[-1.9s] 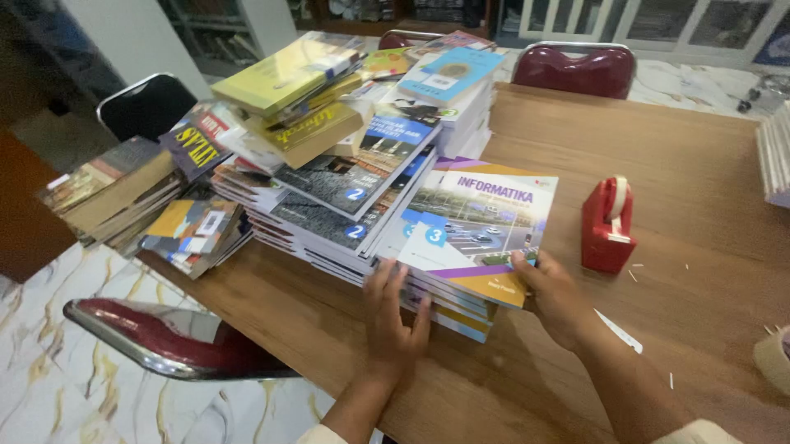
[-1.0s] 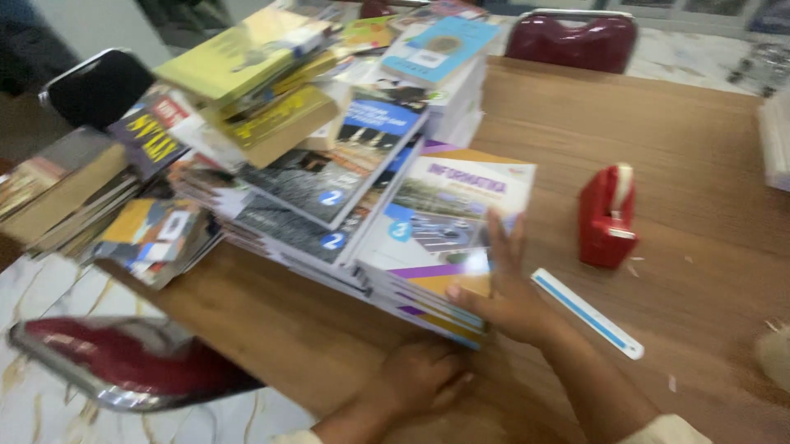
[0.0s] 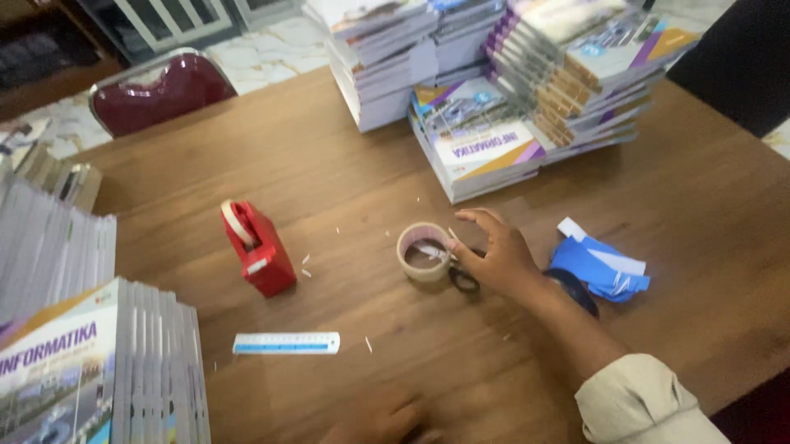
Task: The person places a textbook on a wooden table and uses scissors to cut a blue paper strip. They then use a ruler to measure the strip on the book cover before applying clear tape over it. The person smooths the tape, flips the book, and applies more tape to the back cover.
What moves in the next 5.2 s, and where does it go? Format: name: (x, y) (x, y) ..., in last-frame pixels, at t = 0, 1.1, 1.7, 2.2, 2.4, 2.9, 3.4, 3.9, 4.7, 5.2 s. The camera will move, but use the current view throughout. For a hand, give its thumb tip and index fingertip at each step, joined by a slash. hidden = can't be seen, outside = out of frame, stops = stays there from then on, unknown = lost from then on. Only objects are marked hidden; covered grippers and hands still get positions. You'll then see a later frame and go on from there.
Informatika textbook: (476, 130) (448, 279) outside (398, 437) outside (377, 422) (371, 402) (380, 402) stops
blue paper strip: hidden hidden hidden hidden hidden hidden hidden hidden (592, 267) (597, 284)
right hand: (448, 243)/(454, 215) (497, 349)/(493, 330) (465, 399)/(467, 346) outside/(483, 393) outside/(472, 419) outside/(429, 383) outside/(426, 377) (623, 314)/(624, 306) (621, 280)/(626, 277) (619, 295)/(620, 295)

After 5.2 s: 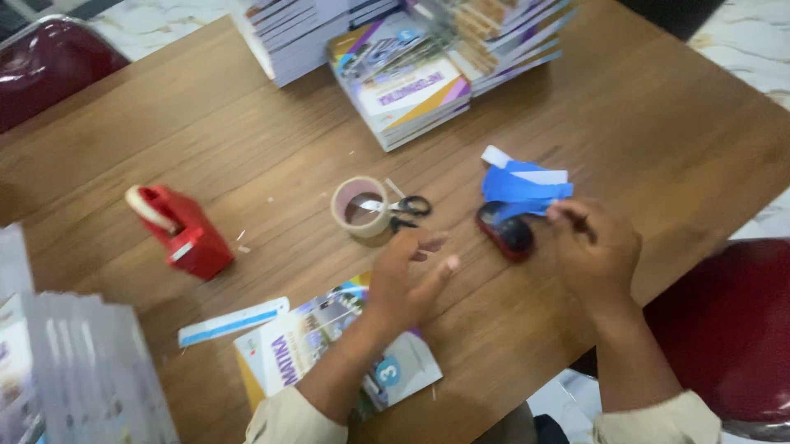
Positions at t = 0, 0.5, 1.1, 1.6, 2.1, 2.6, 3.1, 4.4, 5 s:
blue paper strip: (528, 207) (340, 298) (334, 326) (333, 325) (284, 374) (279, 360) (273, 372) (265, 394) (270, 397)
black-handled scissors: (395, 208) (395, 211) (359, 240) (429, 217) (416, 376) (415, 348) (391, 394) (355, 415) (356, 417)
left hand: (458, 263)/(444, 236) (339, 307)/(327, 309) (335, 315)/(329, 311) (333, 315)/(332, 304) (301, 369)/(301, 352) (291, 358)/(297, 328) (292, 370)/(285, 343) (289, 389)/(274, 367) (294, 392)/(281, 372)
right hand: (549, 215)/(549, 214) (403, 243)/(402, 220) (384, 253)/(371, 236) (434, 253)/(442, 223) (403, 433)/(400, 374) (407, 382)/(411, 324) outside/(365, 389) outside/(326, 430) outside/(325, 425)

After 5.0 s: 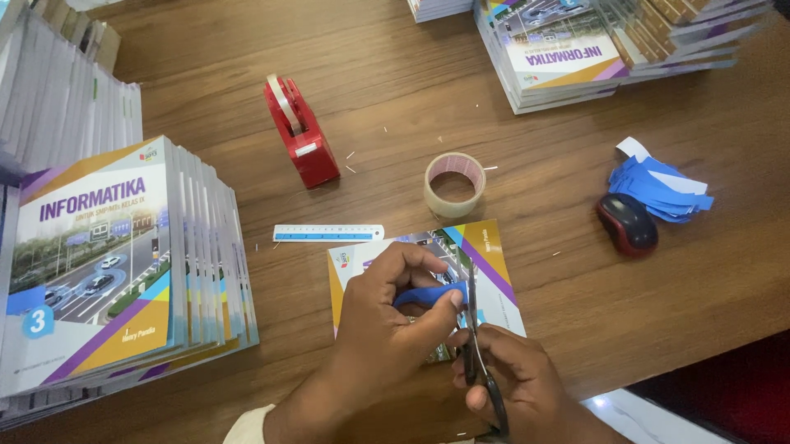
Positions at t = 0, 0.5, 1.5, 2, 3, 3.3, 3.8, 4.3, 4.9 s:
blue paper strip: (431, 295) (433, 295) (434, 298) (435, 298) (437, 303) (439, 304) (440, 308) (440, 308) (447, 304)
black-handled scissors: (475, 345) (476, 346) (477, 345) (478, 345) (481, 346) (482, 346) (482, 347) (482, 347) (512, 335)
left hand: (458, 297)/(444, 276) (460, 299)/(444, 279) (461, 299)/(446, 284) (461, 298)/(446, 284) (467, 305)/(451, 285) (468, 308)/(453, 286) (469, 310)/(454, 289) (468, 312)/(453, 289) (470, 305)/(456, 295)
right hand: (474, 395)/(448, 343) (475, 395)/(448, 346) (474, 396)/(449, 355) (476, 396)/(447, 352) (478, 403)/(455, 365) (478, 404)/(456, 365) (477, 406)/(461, 375) (470, 401)/(461, 374) (491, 351)/(517, 298)

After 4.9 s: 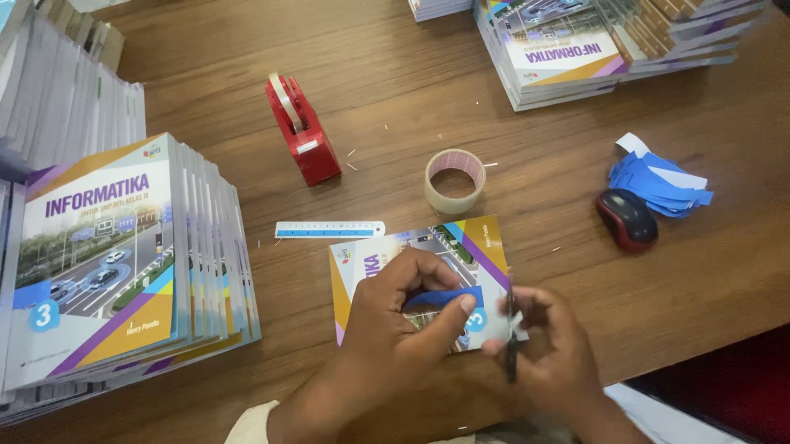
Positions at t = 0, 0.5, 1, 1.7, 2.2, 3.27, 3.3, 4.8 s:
blue paper strip: (444, 298) (468, 316) (482, 337) (450, 337) (438, 341) (438, 341) (438, 341) (466, 347)
black-handled scissors: (511, 331) (552, 245) (548, 236) stops
blue and white ruler: (330, 229) (330, 229) (330, 229) (330, 229) (338, 228) (361, 249) (363, 247) (517, 357)
left hand: (467, 299)/(454, 289) (464, 321)/(465, 318) (474, 350)/(488, 327) (455, 350)/(456, 328) (337, 258)/(299, 230) (302, 262)/(305, 257) (294, 266)/(299, 259) (462, 349)/(460, 325)
right hand: (490, 346)/(516, 294) (566, 279)/(585, 238) (525, 332)/(522, 294) (505, 348)/(505, 318) (411, 248)/(413, 237) (383, 252)/(378, 230) (391, 253)/(386, 230) (543, 365)/(539, 331)

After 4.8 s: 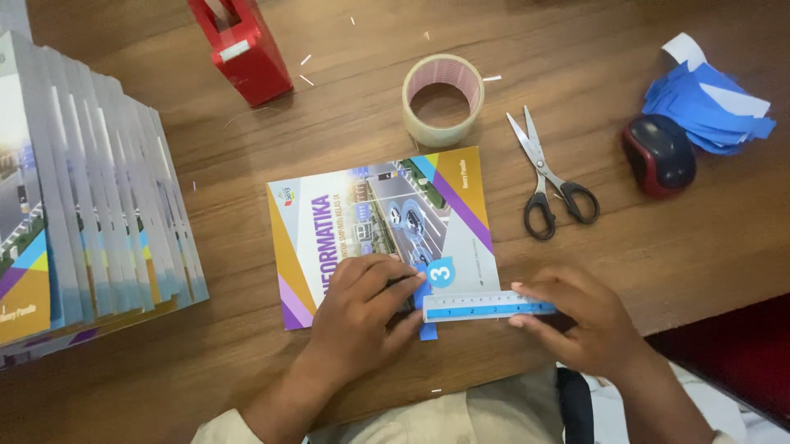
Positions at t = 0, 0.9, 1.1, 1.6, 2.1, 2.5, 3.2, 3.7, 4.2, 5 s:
left hand: (422, 307)/(421, 281) (422, 310)/(420, 280) (420, 312)/(420, 281) (434, 323)/(418, 282) stops

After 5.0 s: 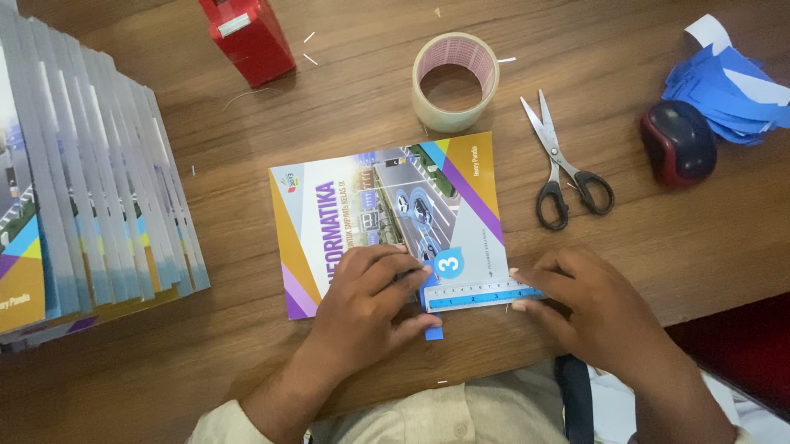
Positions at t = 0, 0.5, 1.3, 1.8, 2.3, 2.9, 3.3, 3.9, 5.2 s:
blue paper strip: (431, 300) (431, 300) (430, 301) (429, 305) (428, 304) (419, 318) (424, 315) (421, 301) (418, 315)
blue and white ruler: (490, 294) (490, 293) (490, 293) (522, 238) (523, 234) (472, 217) hidden hidden hidden
piece of clear tape: hidden hidden hidden hidden hidden hidden hidden outside (291, 168)
left hand: (445, 317)/(427, 273) (445, 318)/(428, 274) (445, 319)/(427, 274) (444, 323)/(426, 278) (443, 322)/(426, 277) (435, 339)/(421, 282) (433, 339)/(426, 279) stops
right hand: (520, 308)/(513, 277) (521, 307)/(514, 278) (520, 307)/(513, 276) (539, 265)/(554, 238) (530, 265)/(558, 231) (427, 213)/(431, 178) (250, 40)/(239, 16) outside/(237, 17) (284, 164)/(283, 151)

